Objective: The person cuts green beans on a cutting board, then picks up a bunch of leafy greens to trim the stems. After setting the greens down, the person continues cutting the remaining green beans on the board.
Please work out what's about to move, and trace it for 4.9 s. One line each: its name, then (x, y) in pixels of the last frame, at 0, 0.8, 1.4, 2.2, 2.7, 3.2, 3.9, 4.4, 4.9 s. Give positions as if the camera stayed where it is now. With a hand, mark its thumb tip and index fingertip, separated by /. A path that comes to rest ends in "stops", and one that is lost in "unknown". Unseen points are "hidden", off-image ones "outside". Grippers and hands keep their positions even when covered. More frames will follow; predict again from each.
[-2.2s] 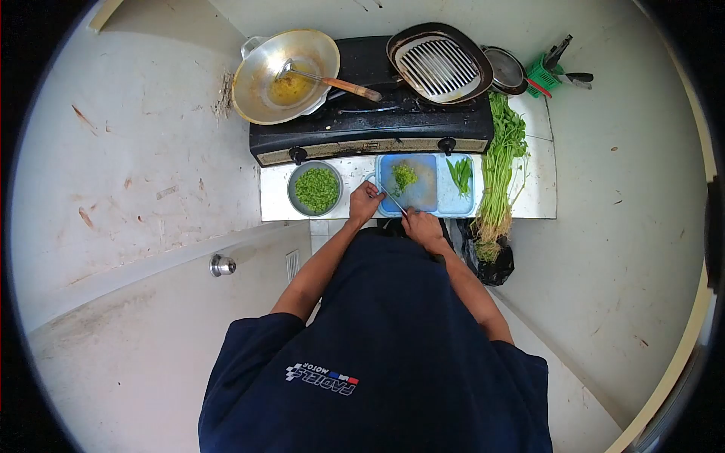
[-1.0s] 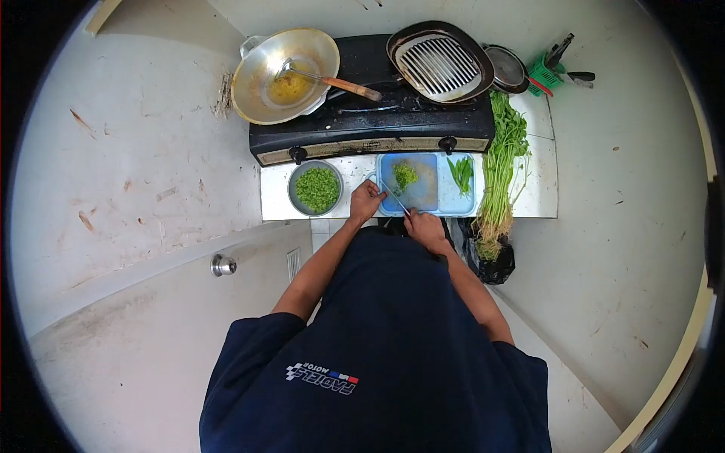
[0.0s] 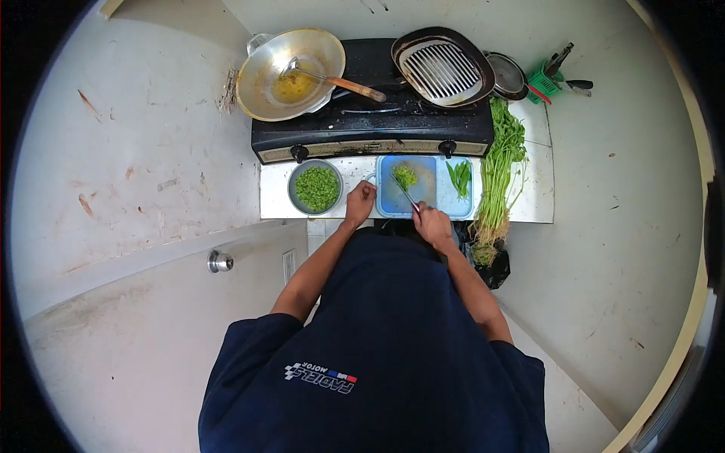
red-handled kitchen knife: (410, 200) (417, 196) (416, 200) (448, 222) (478, 237) (496, 230) (505, 227) stops
left hand: (375, 187)/(374, 190) (395, 192)/(403, 176) (397, 203)/(409, 187) (428, 187)/(433, 181) (455, 199)/(462, 196) (466, 185)/(470, 185) (466, 193)/(471, 192) (470, 194)/(474, 193) (468, 199)/(469, 198)
right hand: (414, 212)/(422, 209) (421, 208)/(431, 208) (422, 211)/(430, 209) (447, 234)/(454, 242) (473, 242)/(474, 252) (493, 236)/(495, 239) (503, 233)/(505, 234) (502, 237)/(503, 239) (498, 237)/(500, 242)

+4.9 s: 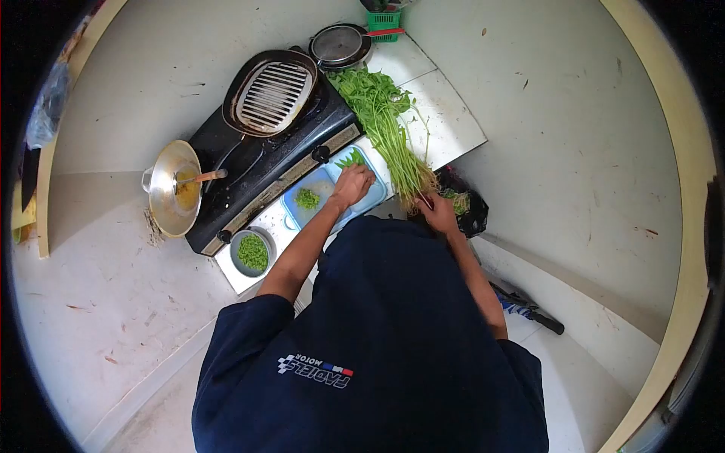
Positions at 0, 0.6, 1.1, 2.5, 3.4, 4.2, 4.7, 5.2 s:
red-handled kitchen knife: (418, 189) (409, 184) (370, 145) (307, 168) (301, 180) (323, 203) (321, 208) (318, 216)
green leaf with stem: (365, 171) (355, 165) (345, 176) (300, 218) (298, 232) (291, 260) (294, 243) (300, 227)
left hand: (369, 183)/(371, 181) (346, 160)/(350, 156) (346, 164)/(347, 165) (300, 207)/(303, 207) (299, 218)/(304, 217) (291, 253)/(293, 250) (296, 239)/(296, 235) (303, 228)/(302, 223)
right hand: (417, 200)/(426, 201) (410, 196)/(420, 196) (367, 170)/(371, 163) (302, 197)/(305, 188) (307, 203)/(308, 198) (331, 205)/(339, 199) (326, 210)/(335, 205) (322, 219)/(334, 216)

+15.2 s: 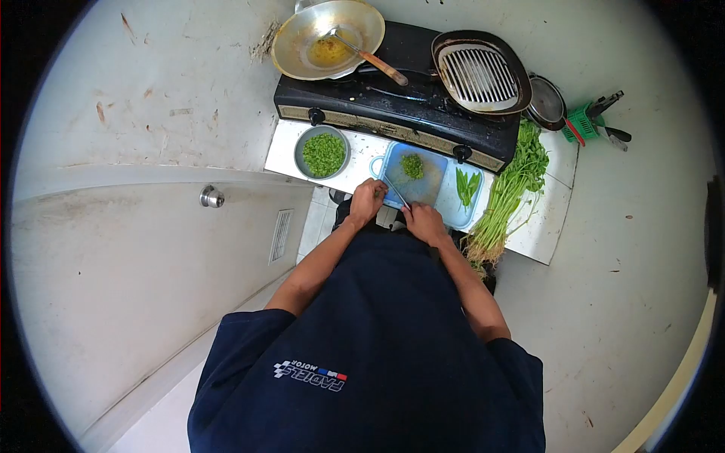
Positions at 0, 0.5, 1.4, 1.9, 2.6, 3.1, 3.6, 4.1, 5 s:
green leaf with stem: (383, 190) (383, 190) (393, 183) stops

